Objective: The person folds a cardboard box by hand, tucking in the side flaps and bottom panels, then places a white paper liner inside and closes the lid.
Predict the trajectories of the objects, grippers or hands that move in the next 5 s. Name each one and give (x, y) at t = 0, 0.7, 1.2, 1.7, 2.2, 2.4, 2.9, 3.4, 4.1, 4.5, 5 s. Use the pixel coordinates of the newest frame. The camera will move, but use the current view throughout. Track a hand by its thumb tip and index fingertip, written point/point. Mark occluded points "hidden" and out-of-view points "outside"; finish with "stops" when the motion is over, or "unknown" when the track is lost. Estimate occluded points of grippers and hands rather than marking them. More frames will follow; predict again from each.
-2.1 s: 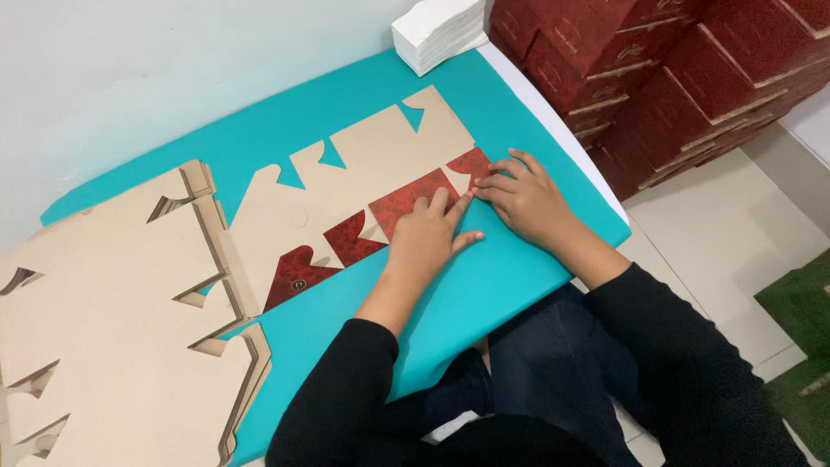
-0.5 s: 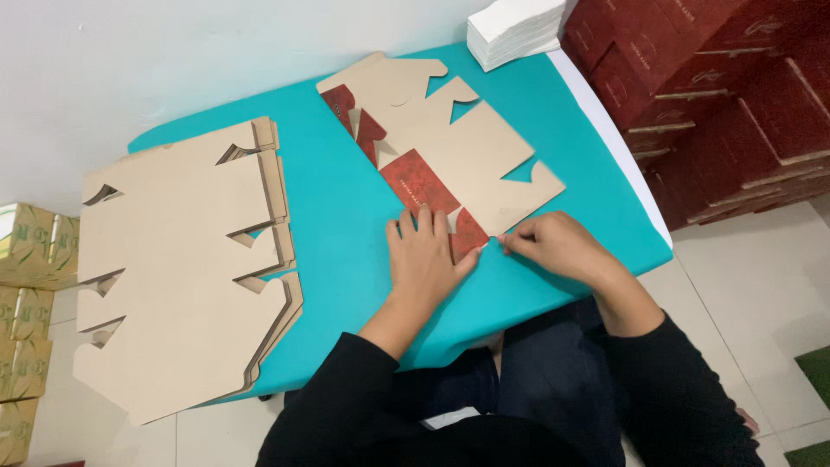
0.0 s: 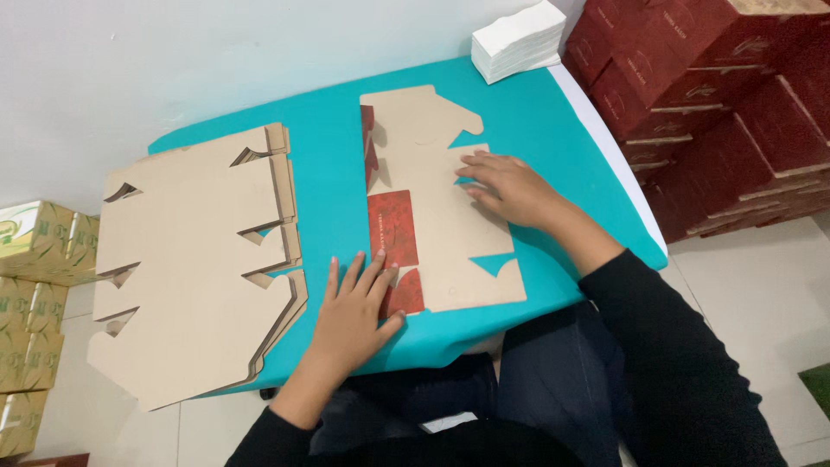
red and tan cardboard box: (434, 201) (463, 179) stops
left hand: (403, 314)/(396, 269) (407, 309)/(365, 227) (375, 278)/(374, 237) (356, 258)/(368, 236) (356, 230)/(329, 193) (359, 231)/(346, 214) (360, 235)/(343, 230) (357, 236)/(349, 227) (383, 228)/(372, 227) (381, 225)/(372, 226) (382, 232)/(377, 228)
right hand: (471, 193)/(461, 176) (422, 216)/(446, 176) (421, 213)/(442, 184) (396, 237)/(395, 220) (381, 228)/(388, 221) (382, 227)/(384, 218) (372, 234)/(383, 234) (422, 227)/(407, 227) (479, 203)/(462, 192) (480, 229)/(461, 201) (474, 224)/(464, 216)

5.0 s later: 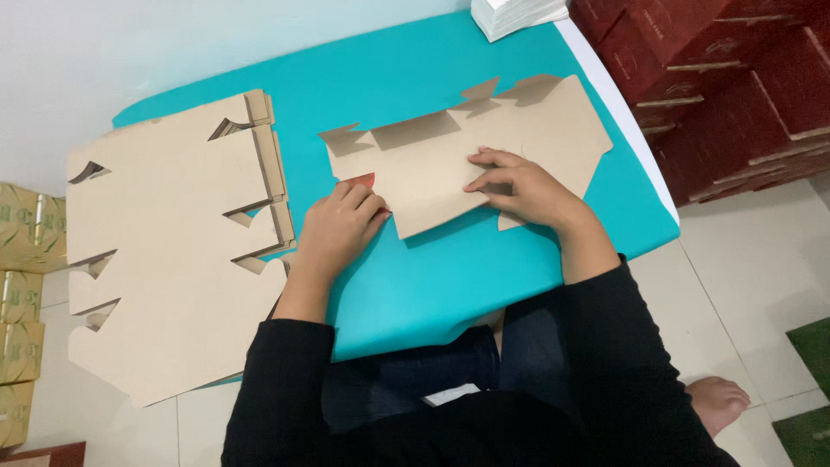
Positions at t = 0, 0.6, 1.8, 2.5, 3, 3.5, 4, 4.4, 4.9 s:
left hand: (382, 213)/(377, 209) (394, 201)/(373, 204) (398, 205)/(376, 204) (462, 196)/(456, 173) (465, 191)/(457, 176) (466, 211)/(471, 185) (483, 218)/(479, 188) (485, 219)/(480, 187) (498, 219)/(483, 187)
right hand: (481, 202)/(470, 193) (464, 180)/(477, 180) (481, 196)/(474, 193) (549, 181)/(535, 162) (533, 193)/(521, 177) (514, 176)/(525, 170) (505, 172)/(506, 161) (520, 179)/(522, 180) (537, 182)/(527, 180)

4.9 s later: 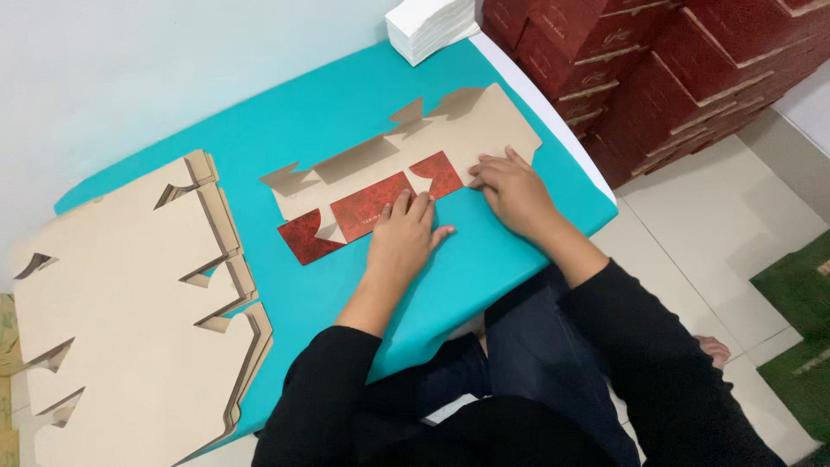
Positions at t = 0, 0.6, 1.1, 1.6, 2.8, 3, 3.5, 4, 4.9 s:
red and tan cardboard box: (405, 163) (407, 164) (399, 164) (400, 164) (403, 165) (401, 165) (419, 167) (422, 156) (401, 159)
left hand: (451, 229)/(431, 201) (449, 190)/(430, 188) (469, 204)/(457, 185) (490, 204)/(472, 177) (385, 223)/(361, 187) (305, 252)/(275, 233) (333, 239)/(320, 243) (344, 207)/(334, 189) (348, 208)/(347, 209)
right hand: (482, 187)/(472, 187) (536, 171)/(530, 143) (510, 152)/(520, 147) (492, 162)/(492, 157) (501, 168)/(498, 141) (402, 194)/(386, 167) (376, 209)/(369, 208) (364, 194)/(366, 199) (377, 190)/(375, 194)

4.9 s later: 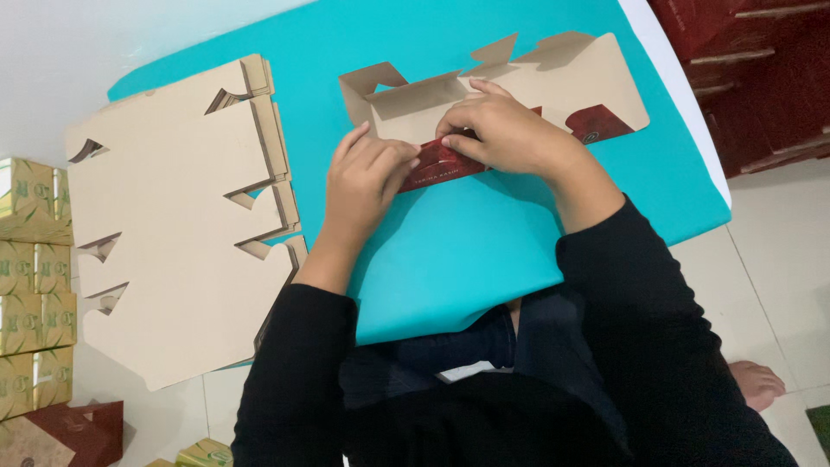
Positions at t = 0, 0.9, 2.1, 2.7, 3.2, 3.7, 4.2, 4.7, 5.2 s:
red and tan cardboard box: (486, 106) (490, 104) (467, 97) (465, 94) (461, 94) (456, 95) (449, 97) (446, 94) (438, 97)
left hand: (414, 156)/(412, 157) (415, 153)/(409, 156) (419, 153)/(407, 157) (421, 155)/(408, 159) (422, 158)/(414, 157) (427, 156)/(414, 153) (419, 157)/(412, 158) (420, 154)/(410, 154) (399, 155)/(405, 132)
right hand: (448, 138)/(444, 143) (537, 116)/(538, 120) (467, 110)/(464, 141) (455, 109)/(460, 133) (449, 117)/(457, 134) (443, 138)/(445, 140) (440, 154)/(440, 154) (438, 158)/(439, 151) (443, 153)/(419, 139)

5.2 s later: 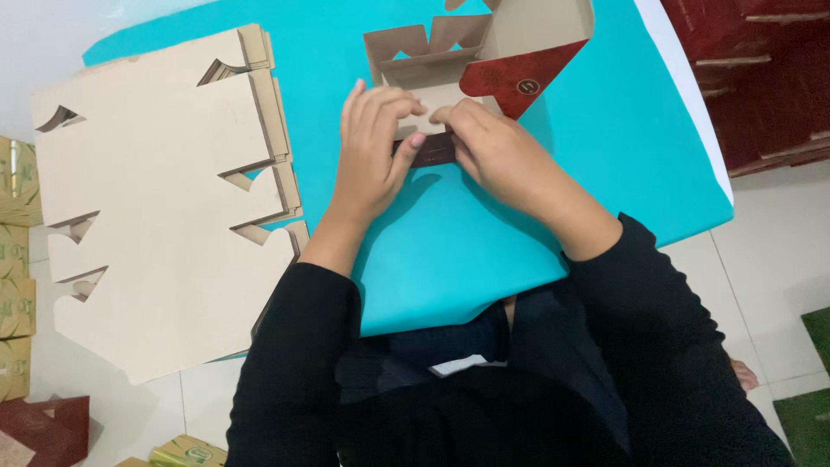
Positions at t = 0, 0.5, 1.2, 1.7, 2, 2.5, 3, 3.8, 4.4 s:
red and tan cardboard box: (460, 78) (435, 85) (419, 76) stops
left hand: (420, 137)/(423, 114) (366, 101)/(363, 78) (375, 140)/(404, 98) (418, 134)/(437, 93) (415, 136)/(430, 95) (407, 117)/(416, 84) (402, 128)/(398, 103) (399, 126)/(388, 113) (406, 135)/(394, 117)
right hand: (459, 139)/(436, 122) (498, 99)/(488, 102) (492, 116)/(484, 124) (507, 95)/(491, 116) (444, 156)/(451, 134) (452, 137)/(450, 125) (463, 139)/(456, 125) (461, 140)/(462, 138) (459, 158)/(460, 146)

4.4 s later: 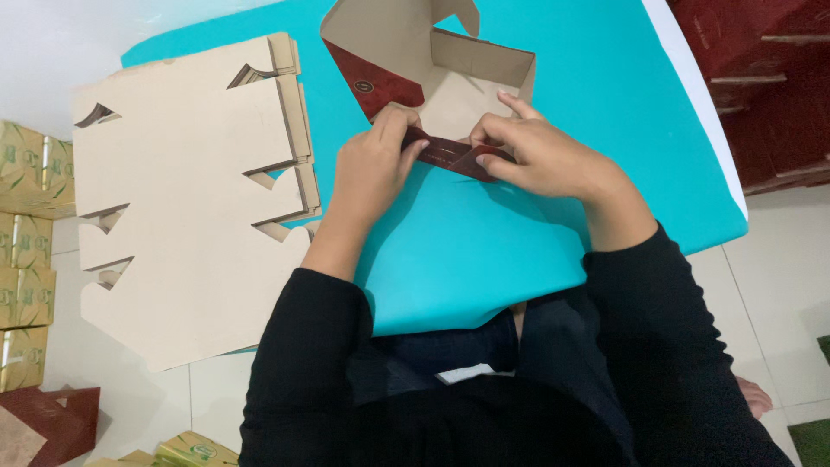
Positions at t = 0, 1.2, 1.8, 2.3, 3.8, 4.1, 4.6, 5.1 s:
left hand: (426, 143)/(416, 125) (417, 124)/(427, 92) (394, 131)/(431, 100) (396, 145)/(443, 105) (428, 131)/(428, 132) (428, 132)/(428, 132) (420, 120)/(420, 119) (431, 140)/(435, 141)
right hand: (478, 166)/(479, 155) (484, 126)/(486, 124) (480, 119)/(479, 117) (471, 134)/(465, 121) (474, 140)/(467, 137) (473, 141)/(466, 137) (458, 153)/(442, 137) (457, 150)/(453, 141)

